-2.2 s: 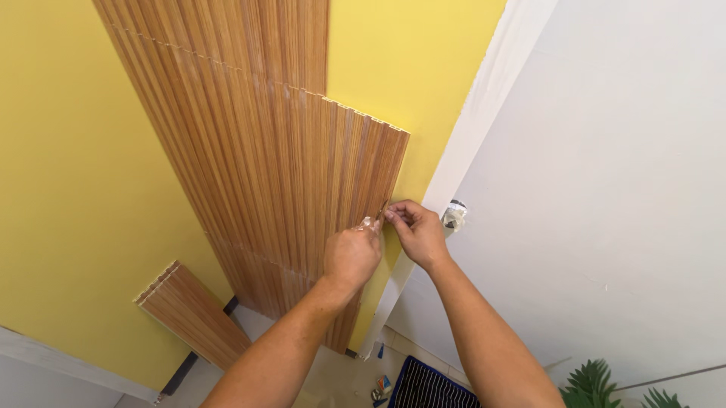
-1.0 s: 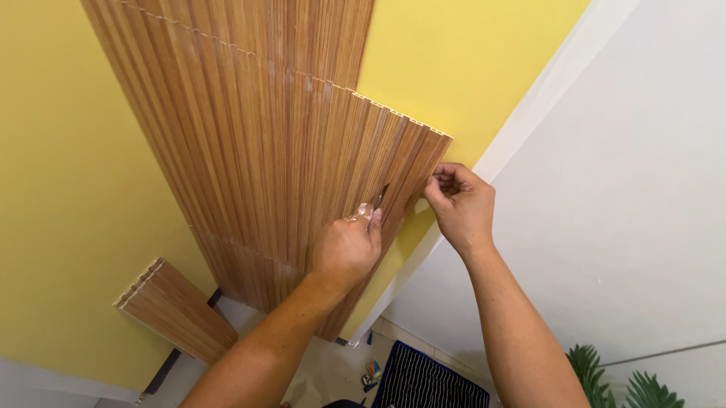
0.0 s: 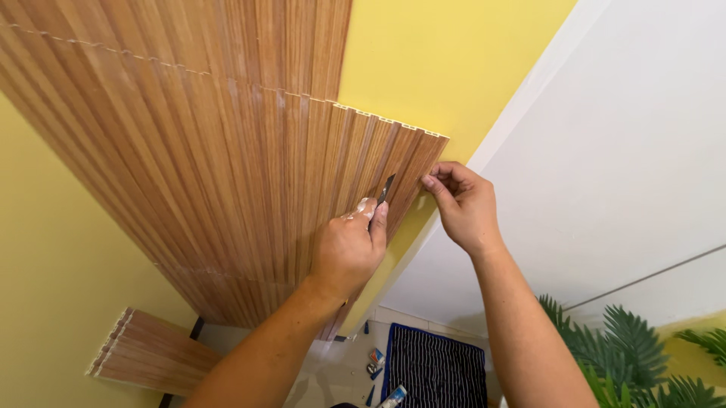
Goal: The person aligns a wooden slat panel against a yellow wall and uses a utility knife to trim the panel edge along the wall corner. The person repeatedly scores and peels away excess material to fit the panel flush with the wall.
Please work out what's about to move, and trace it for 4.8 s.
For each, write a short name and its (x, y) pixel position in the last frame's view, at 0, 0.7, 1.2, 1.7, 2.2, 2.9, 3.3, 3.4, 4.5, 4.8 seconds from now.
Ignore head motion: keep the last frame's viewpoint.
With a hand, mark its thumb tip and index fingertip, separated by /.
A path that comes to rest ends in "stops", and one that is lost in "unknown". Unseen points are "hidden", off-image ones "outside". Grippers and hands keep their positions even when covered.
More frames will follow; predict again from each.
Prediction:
yellow utility knife: (382, 197) (413, 190) (407, 192) (407, 162) (414, 176) (391, 187) (373, 193) (374, 188) (394, 179) (390, 168)
left hand: (385, 206)/(377, 205) (419, 201)/(402, 204) (406, 193)/(388, 197) (386, 195)/(378, 191) (414, 193)/(396, 197) (409, 196)/(370, 192) (385, 205)/(352, 200) (386, 197)/(358, 195) (386, 186)/(380, 183) (384, 176)/(367, 182)
right hand: (427, 178)/(428, 176) (431, 178)/(427, 176) (426, 175)/(422, 170) (425, 177)/(420, 169) (425, 178)/(422, 168) (427, 177)/(423, 168) (422, 176)/(419, 169) (420, 178)/(418, 174) (427, 193)/(432, 178) (430, 189)/(434, 173)

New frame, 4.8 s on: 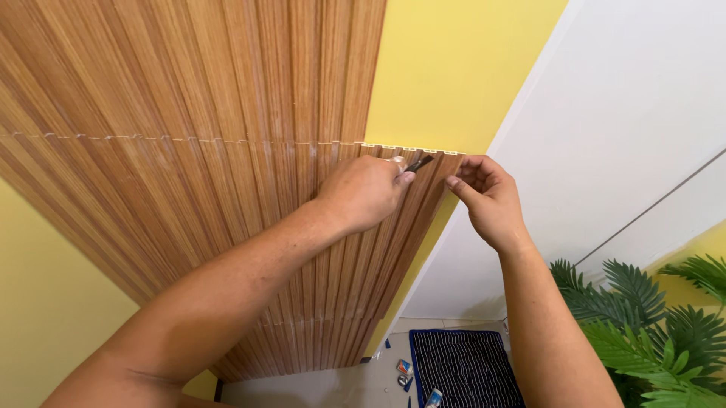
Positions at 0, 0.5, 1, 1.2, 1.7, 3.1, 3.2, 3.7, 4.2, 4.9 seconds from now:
yellow utility knife: (414, 168) (419, 162) (417, 234) (437, 264) (444, 269) (336, 344) (318, 352) outside outside outside
left hand: (413, 176)/(394, 186) (431, 165)/(408, 160) (442, 160)/(426, 185) (456, 172)/(438, 194) (448, 164)/(432, 190) (322, 261)/(321, 279) (304, 278)/(305, 297) (201, 388)/(217, 397) outside outside
right hand: (451, 179)/(451, 165) (461, 164)/(457, 155) (468, 159)/(454, 143) (464, 161)/(452, 141) (462, 163)/(450, 146) (466, 169)/(462, 168) (461, 182)/(456, 181) (409, 310)/(403, 307) outside outside

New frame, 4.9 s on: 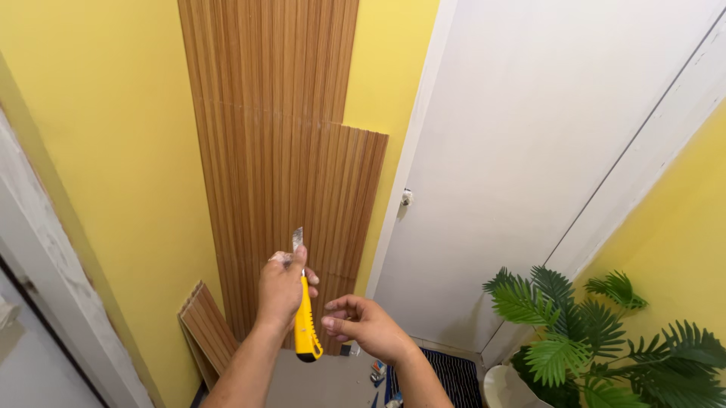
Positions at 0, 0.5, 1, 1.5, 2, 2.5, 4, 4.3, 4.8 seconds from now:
yellow utility knife: (304, 300) (278, 260) (341, 200) (361, 161) (366, 148) (360, 155) (376, 162) stops
left hand: (302, 246)/(304, 263) (270, 212)/(274, 227) (325, 165)/(329, 178) (360, 131)/(359, 144) (365, 119)/(363, 131) (351, 127)/(352, 138) (371, 135)/(369, 147) stops
right hand: (325, 320)/(326, 310) (295, 285)/(295, 277) (359, 220)/(353, 216) (398, 148)/(398, 144) (391, 148)/(389, 147) stops

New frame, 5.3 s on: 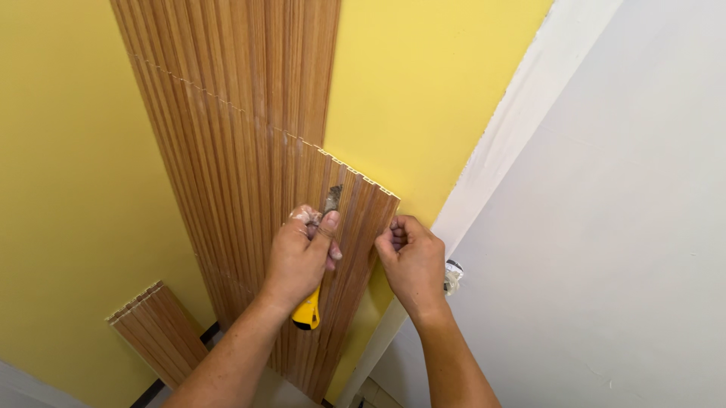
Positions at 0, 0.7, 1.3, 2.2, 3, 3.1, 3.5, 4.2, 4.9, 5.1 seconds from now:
yellow utility knife: (313, 291) (307, 301) (302, 309) (346, 230) (373, 240) (380, 241) (379, 235) (378, 229) stops
left hand: (334, 215)/(327, 233) (338, 219)/(330, 237) (344, 224)/(335, 240) (341, 237)/(335, 238) (367, 248)/(363, 240) (370, 252)/(364, 247) (372, 247)/(363, 234) (374, 242)/(366, 230) (372, 245)/(367, 232) (373, 245)/(369, 236)
right hand: (383, 231)/(388, 226) (381, 227)/(386, 227) (379, 227)/(385, 227) (382, 239)/(388, 235) (409, 202)/(411, 196) (403, 203)/(408, 196) (398, 201)/(401, 193) stops

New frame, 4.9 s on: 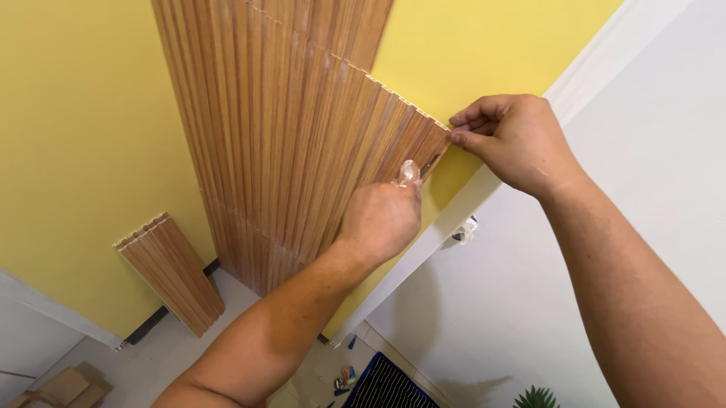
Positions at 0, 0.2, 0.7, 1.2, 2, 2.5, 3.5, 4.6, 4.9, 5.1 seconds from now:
left hand: (417, 186)/(408, 174) (417, 186)/(409, 177) (418, 184)/(411, 174) (421, 184)/(413, 186) (421, 185)/(411, 180) (421, 184)/(411, 172) (413, 193)/(412, 175) (416, 192)/(411, 193) stops

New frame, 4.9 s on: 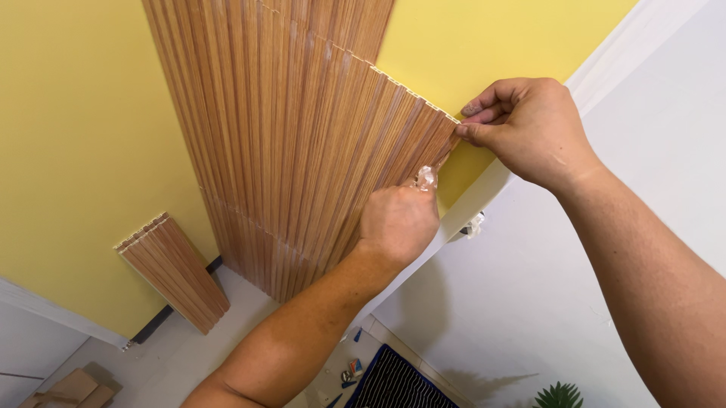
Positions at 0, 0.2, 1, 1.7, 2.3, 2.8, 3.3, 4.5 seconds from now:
yellow utility knife: (437, 167) (437, 168) (435, 173) (432, 175) (428, 182) (423, 185) (419, 189) (415, 196)
left hand: (425, 190)/(421, 189) (427, 188)/(421, 191) (423, 193)/(420, 189) (422, 193)/(420, 186) (417, 203)/(419, 186) (415, 205)/(415, 192) (414, 210)/(413, 191) (410, 213)/(409, 198)

